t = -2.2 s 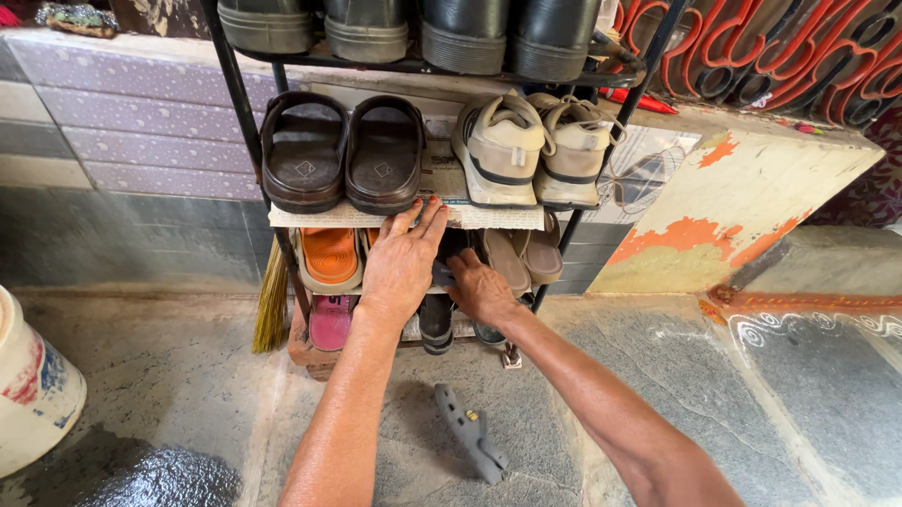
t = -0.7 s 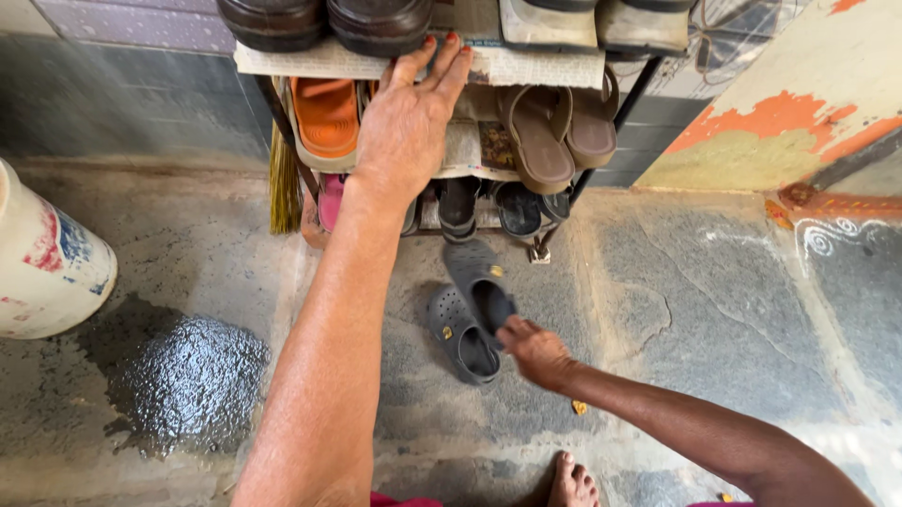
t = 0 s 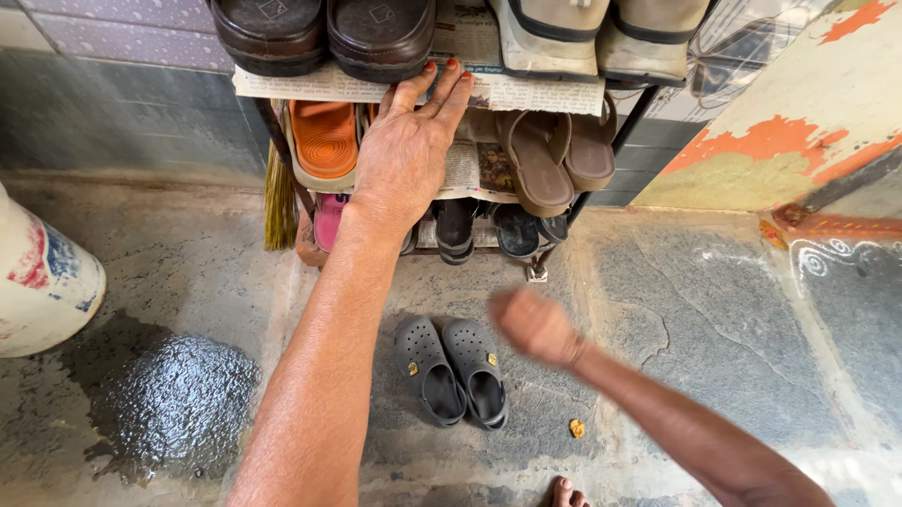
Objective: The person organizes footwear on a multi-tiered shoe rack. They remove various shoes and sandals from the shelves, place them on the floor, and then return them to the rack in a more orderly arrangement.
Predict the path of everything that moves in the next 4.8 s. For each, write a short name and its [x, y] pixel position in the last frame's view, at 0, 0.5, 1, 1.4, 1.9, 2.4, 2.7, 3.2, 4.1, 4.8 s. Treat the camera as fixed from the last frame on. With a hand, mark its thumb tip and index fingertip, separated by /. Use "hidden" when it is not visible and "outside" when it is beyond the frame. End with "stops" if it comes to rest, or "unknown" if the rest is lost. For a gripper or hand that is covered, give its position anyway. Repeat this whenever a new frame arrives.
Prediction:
pair of brown thong sandals: [558, 158] [550, 163] [545, 178] [578, 374] [545, 377] [551, 389] stops
orange sandal with beige straps: [366, 118] [366, 118] [366, 118] [366, 118] [366, 118] [366, 118] [366, 118] [366, 118] [413, 149] [406, 163]
left hand: [422, 132]/[461, 74] [429, 134]/[465, 72] [426, 130]/[463, 70] [431, 133]/[460, 74] [429, 132]/[468, 71] [439, 138]/[470, 76] [441, 141]/[465, 80] [438, 145]/[456, 84] [396, 146]/[362, 104] [380, 117]/[368, 98]
right hand: [504, 304]/[501, 305] [552, 113]/[559, 97] [584, 144]/[576, 120] [587, 344]/[582, 341] [573, 365]/[570, 332] [557, 168]/[557, 120] [511, 166]/[499, 118] [492, 136]/[478, 77] [479, 150]/[466, 97] [477, 159]/[483, 130]

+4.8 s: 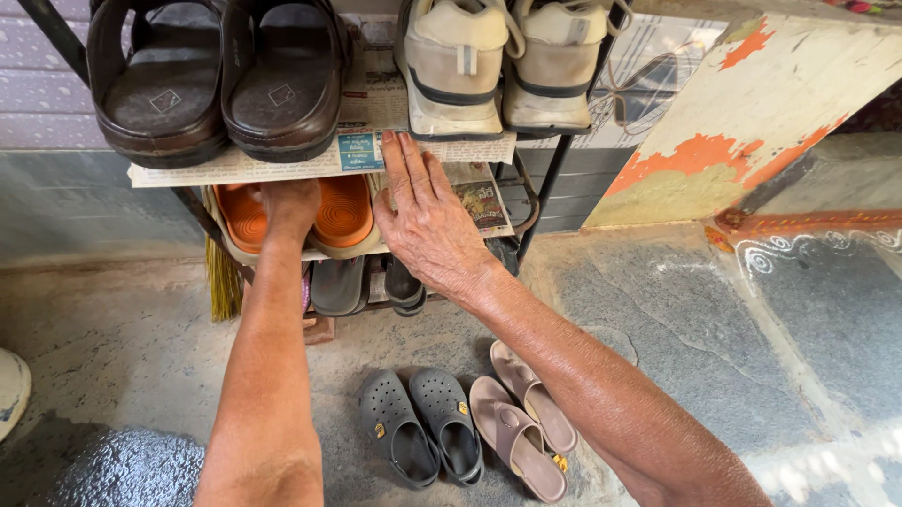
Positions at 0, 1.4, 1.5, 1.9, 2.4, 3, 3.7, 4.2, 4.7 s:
orange sandal with beige straps: [247, 218] [275, 488] outside stops
orange sandal with beige straps: [341, 213] [346, 462] stops
pair of black thin-strap sandals: [404, 286] [404, 286] [404, 286] [404, 286] [404, 286] [404, 286] [403, 273] [404, 300] [450, 388]
left hand: [308, 169]/[294, 151] [314, 465]/[299, 431] [293, 429]/[278, 374] [298, 226]/[233, 151] [302, 237]/[247, 149] [275, 205]/[245, 141] [266, 212]/[242, 143] [268, 205]/[239, 137] [271, 204]/[239, 136]
right hand: [395, 214]/[398, 184] [397, 213]/[415, 204] [395, 217]/[413, 208] [402, 214]/[419, 207] [404, 215]/[415, 212] [430, 310]/[442, 301] [419, 266]/[417, 280] [437, 311]/[432, 314] [495, 403]/[491, 416]

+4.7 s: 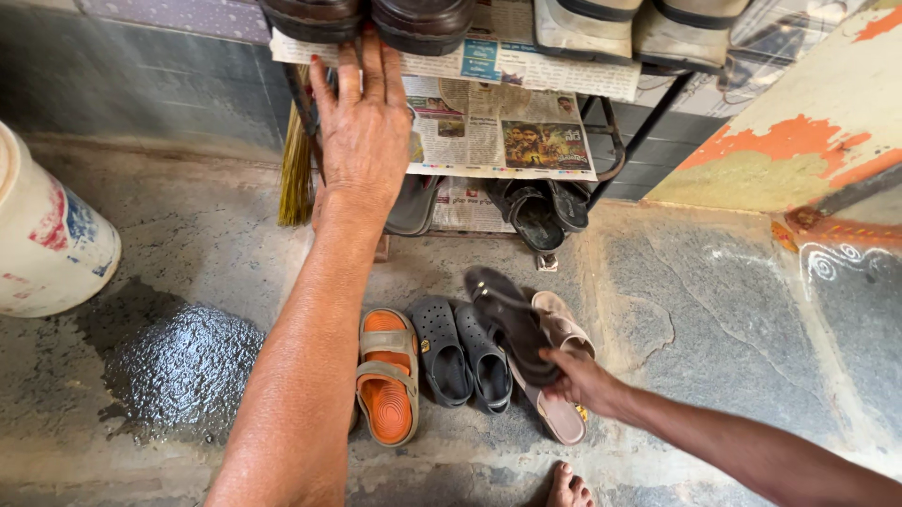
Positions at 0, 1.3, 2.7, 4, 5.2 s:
pair of black thin-strap sandals: [510, 324] [465, 273] stops
pair of black wide-strap sandals: [544, 213] [548, 211] [541, 217] [534, 289] [537, 293]
left hand: [387, 113]/[378, 38] [410, 118]/[379, 45] [400, 116]/[381, 50] [410, 112]/[381, 39] [397, 116]/[388, 46]
right hand: [543, 351]/[534, 364] [586, 213]/[579, 217] [555, 232]/[553, 237] [556, 313]/[552, 320] [432, 201]/[428, 216]

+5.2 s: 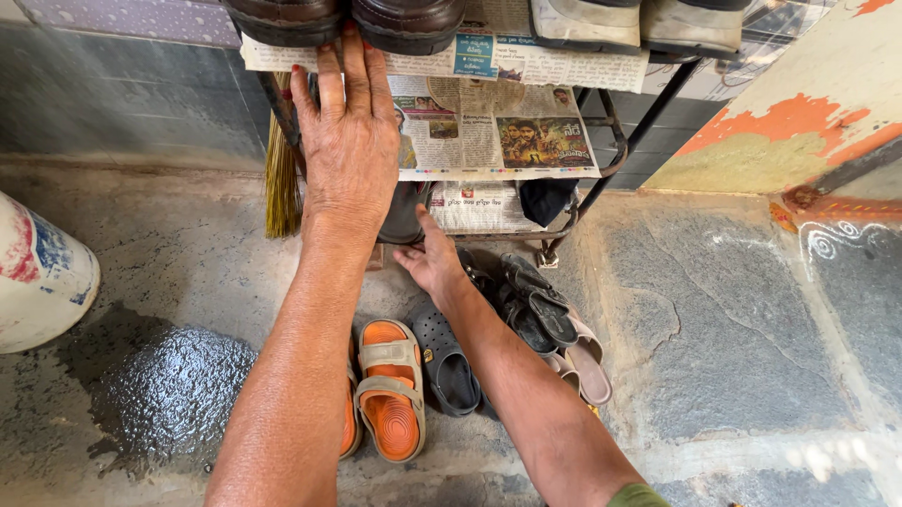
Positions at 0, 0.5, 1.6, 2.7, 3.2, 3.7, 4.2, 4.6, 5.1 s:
pair of gray flip-flops: [404, 213] [435, 213] [414, 314] [415, 326] stops
pair of pink flip-flops: hidden hidden [372, 224] hidden [397, 218] [666, 333] [777, 355] [890, 421] [890, 421]
left hand: [378, 123]/[363, 48] [382, 123]/[364, 47] [380, 119]/[372, 42] [378, 134]/[372, 51] [378, 123]/[369, 41] [399, 146]/[368, 43] [412, 155]/[365, 62] [409, 154]/[366, 55] [405, 160]/[368, 59]
right hand: [421, 207]/[417, 221] [444, 215]/[447, 218] [450, 349]/[469, 354] [367, 205]/[365, 197] [410, 222]/[412, 218] [659, 345]/[648, 339] [705, 366]/[693, 364] [689, 386]/[694, 367] [605, 198]/[630, 136]

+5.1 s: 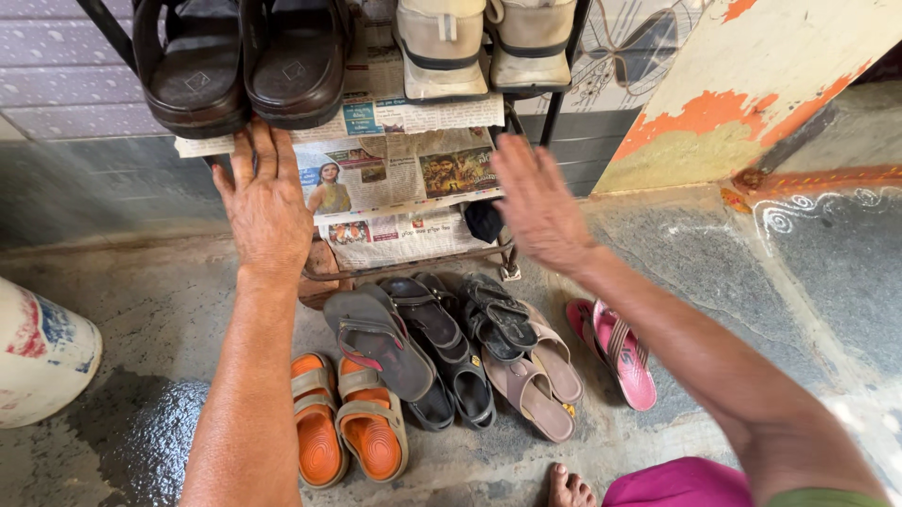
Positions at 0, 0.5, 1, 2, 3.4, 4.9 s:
orange sandal with beige straps: [316, 420] [316, 420] [316, 420] [296, 407] [266, 191] [277, 187]
left hand: [324, 196]/[275, 125] [337, 191]/[287, 120] [310, 377]/[283, 356] [294, 403]/[288, 408] [301, 161]/[287, 140] [374, 220]/[367, 190]
right hand: [497, 200]/[502, 149] [535, 169]/[564, 123] [539, 177]/[570, 130] [528, 177]/[566, 129] [529, 186]/[557, 133] [496, 169]/[520, 130]

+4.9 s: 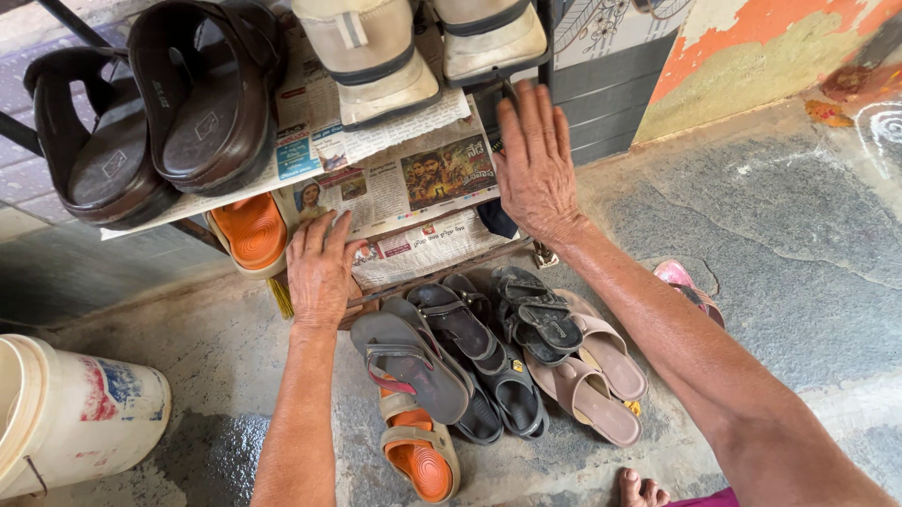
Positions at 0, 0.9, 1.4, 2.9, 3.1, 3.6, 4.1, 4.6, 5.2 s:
left hand: [362, 244]/[345, 214] [321, 247]/[320, 219] [329, 268]/[332, 238] [294, 205]/[268, 201] [311, 219]/[274, 213] [286, 218]/[269, 207] [313, 229]/[274, 209] [304, 274]/[260, 260] [395, 437]/[399, 476]
right hand: [487, 157]/[504, 105] [477, 172]/[462, 172] [499, 194]/[487, 196] [509, 209]/[479, 197] [498, 213]/[471, 203] [497, 214]/[467, 204] [504, 210]/[470, 204] [480, 220]/[477, 191] [482, 244]/[489, 176]

